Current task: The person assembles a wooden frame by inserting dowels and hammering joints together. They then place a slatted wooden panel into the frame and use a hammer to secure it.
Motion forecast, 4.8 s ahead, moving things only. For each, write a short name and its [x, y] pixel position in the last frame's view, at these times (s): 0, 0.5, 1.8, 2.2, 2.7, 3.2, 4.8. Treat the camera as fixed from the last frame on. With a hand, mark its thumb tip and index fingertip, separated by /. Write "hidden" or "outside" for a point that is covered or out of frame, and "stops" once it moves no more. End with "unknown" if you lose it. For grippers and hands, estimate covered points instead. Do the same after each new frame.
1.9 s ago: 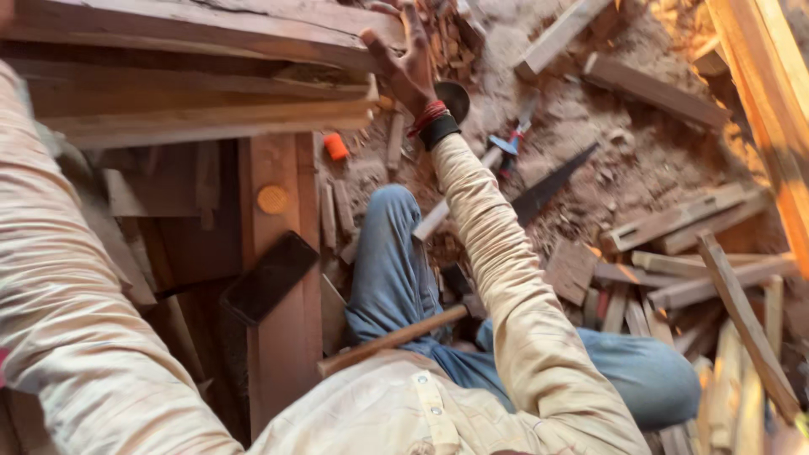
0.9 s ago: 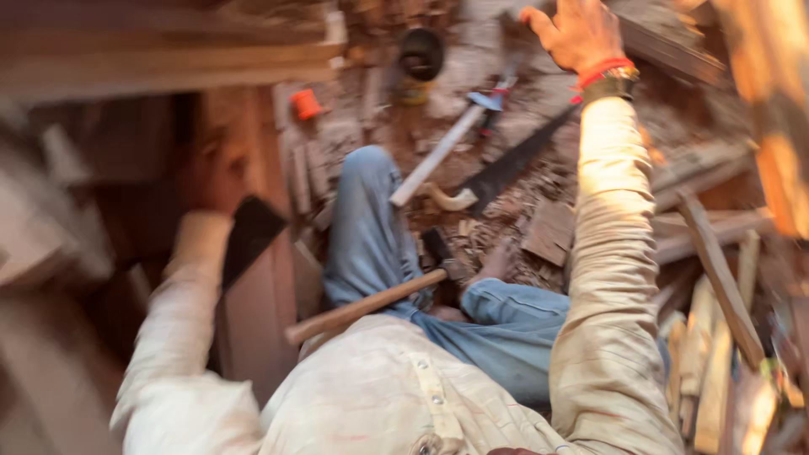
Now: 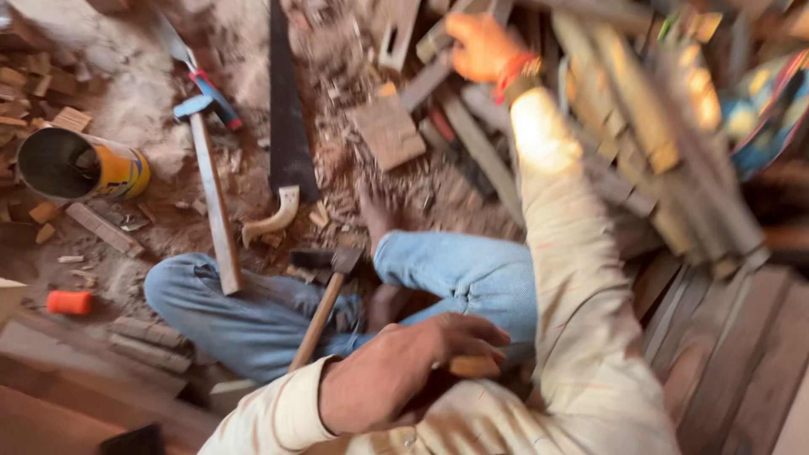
left hand: [436, 391]/[478, 362] [445, 305]/[465, 260] [359, 262]/[351, 254] [329, 216]/[330, 213] outside outside [280, 5]/outside
right hand: [448, 55]/[440, 37] [491, 100]/[502, 71] [521, 154]/[543, 107] [526, 153]/[544, 112] [542, 170]/[554, 140] [524, 149]/[541, 117] [529, 109]/[508, 92]

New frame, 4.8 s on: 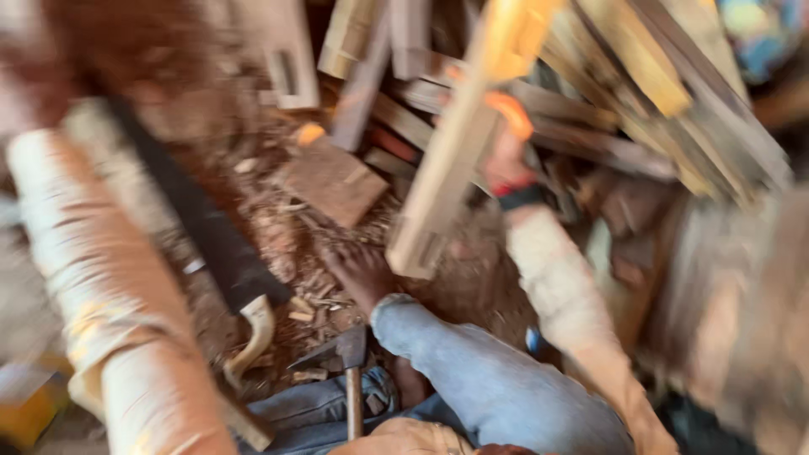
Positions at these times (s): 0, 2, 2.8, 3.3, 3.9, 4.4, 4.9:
short reddish mortised wood piece: [25, 32] [349, 292] [407, 255] [403, 259] [400, 246] [417, 216] [160, 73]
short pale mortised wood piece: [465, 133] [436, 141] [366, 165] [387, 199] [13, 116] [26, 160] [26, 160]
short wood piece with two slots: [284, 51] [284, 51] [284, 51] [284, 51] [284, 51] [201, 50] [77, 181]
left hand: [103, 53]/[40, 11] [253, 397]/[244, 325] [313, 256]/[326, 221] [323, 222]/[309, 184] [106, 67]/[44, 38] [208, 61]/[214, 40] [132, 245]/[114, 169]
right hand: [493, 93]/[457, 70] [411, 129]/[405, 84] [366, 190]/[354, 147] [368, 214]/[341, 175] [411, 262]/[407, 230] [420, 240]/[422, 197] [236, 14]/outside

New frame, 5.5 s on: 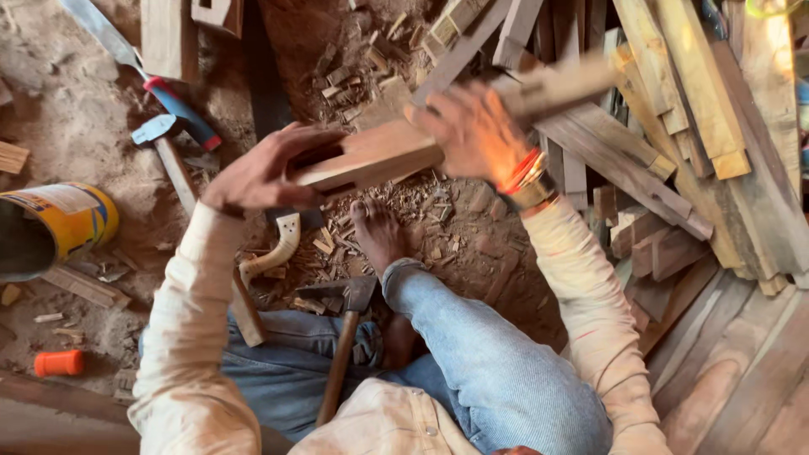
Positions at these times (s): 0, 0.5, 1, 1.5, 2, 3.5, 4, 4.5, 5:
short wood piece with two slots: [442, 133] [446, 195] [445, 197] [441, 187] [441, 187] [447, 195] [438, 196] [443, 197] [449, 201]
short wood piece with two slots: hidden hidden outside [332, 81] [475, 157] [453, 179] [443, 184] stops
left hand: [314, 197]/[334, 128] [437, 16]/outside outside [264, 152]/[318, 173] [365, 228]/[379, 211] [357, 163]/[358, 114] [378, 182]/[357, 120] [379, 178]/[358, 121] [380, 172]/[356, 129]
right hand: [439, 154]/[409, 107] [437, 219]/[445, 178] [442, 226]/[453, 189] [414, 78]/[440, 23] [437, 100]/[438, 67] [350, 231]/[345, 213] [347, 215]/[357, 191] [352, 206]/[364, 186] [446, 188]/[439, 164]

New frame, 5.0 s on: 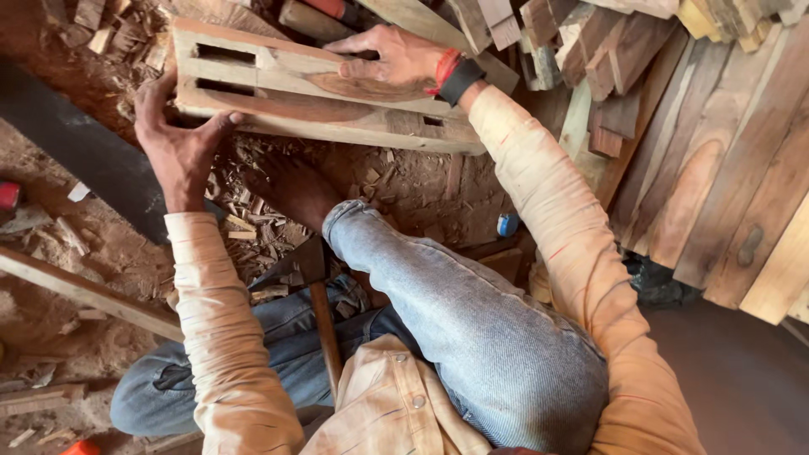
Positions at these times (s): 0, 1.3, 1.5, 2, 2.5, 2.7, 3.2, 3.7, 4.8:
short wood piece with two slots: [331, 118] [329, 107] [321, 121] [270, 138] [352, 38] [337, 51] [287, 68] [334, 96] [329, 124]
short wood piece with two slots: [335, 76] [358, 61] [364, 72] [303, 35] outside outside [360, 19] [349, 61] [322, 75]
flat square wooden board: [221, 15] hidden hidden hidden [261, 81] [228, 48] outside [143, 17] [143, 17]
left hand: [243, 104]/[178, 56] [211, 17]/outside [215, 48]/[170, 21] outside [265, 109]/[231, 33] [191, 47]/outside [192, 57]/outside [226, 119]/[136, 94] [233, 149]/[179, 110]
right hand: [338, 82]/[318, 49] [364, 92]/[360, 25] [368, 142]/[355, 43] [355, 111]/[319, 41] [398, 71]/outside [390, 81]/outside [379, 101]/[353, 12] [342, 127]/[317, 51] [513, 54]/[547, 41]

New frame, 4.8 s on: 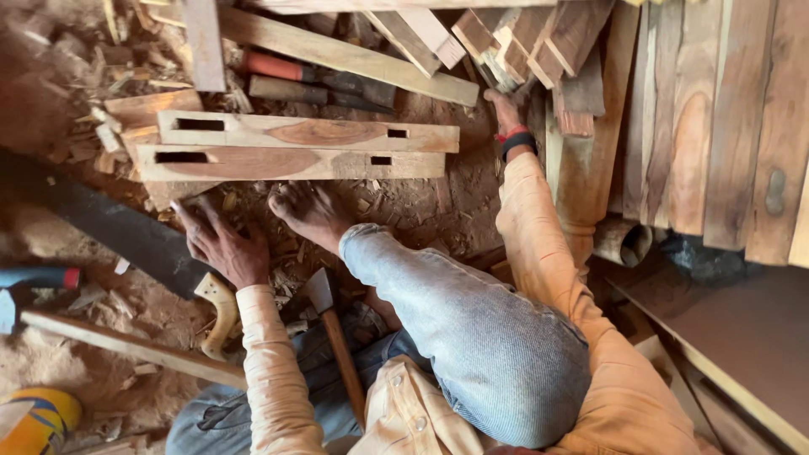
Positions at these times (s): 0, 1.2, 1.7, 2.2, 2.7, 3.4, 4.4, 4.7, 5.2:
long rough mortised beam: hidden hidden hidden [432, 59] [158, 186] [181, 156] [116, 211] [143, 254] [116, 244]
left hand: [248, 216]/[197, 192] [245, 219]/[210, 193] [234, 196]/[195, 184] [281, 228]/[216, 129] [234, 218]/[180, 212] [246, 180]/[186, 182] [162, 254]/[84, 233] [155, 253]/[87, 257] [164, 247]/[89, 260]
right hand: [480, 72]/[512, 51] [282, 213]/[287, 201] [276, 208]/[289, 199] [608, 33]/outside [302, 121]/[292, 76] [333, 132]/[326, 114] [273, 231]/[267, 207] [276, 223]/[266, 207] [273, 225]/[271, 215]

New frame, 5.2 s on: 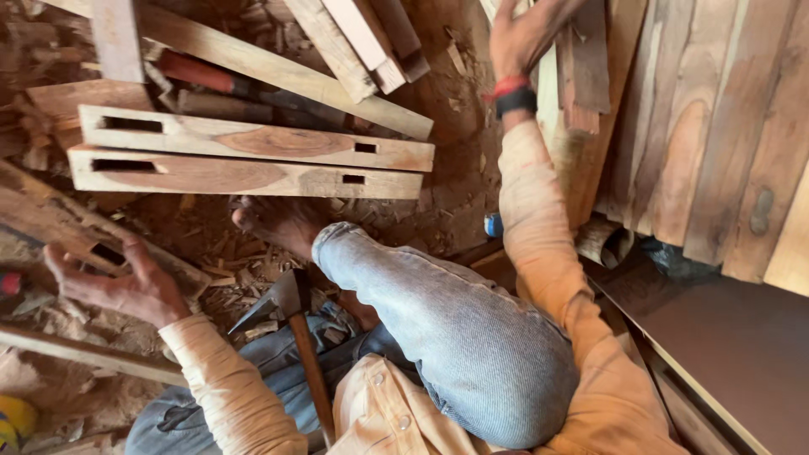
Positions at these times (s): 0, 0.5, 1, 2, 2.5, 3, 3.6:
long rough mortised beam: [76, 234] [41, 160] [36, 173] [104, 117] [107, 110] [156, 139] [76, 251]
long thick wooden beam: hidden hidden [442, 54] [258, 42] [161, 68] [206, 69] [115, 182]
left hand: [129, 237]/[47, 251] [182, 200]/[86, 212] [173, 229]/[73, 226] [276, 173]/[180, 169] [306, 164]/[214, 186] [205, 211]/[163, 171] [118, 278]/[116, 243]
right hand: [247, 214]/[245, 202] [267, 187]/[277, 187] [438, 136]/[464, 114] [297, 97]/[274, 17] [254, 166]/[205, 80] [304, 141]/[234, 82] [243, 188]/[197, 130]

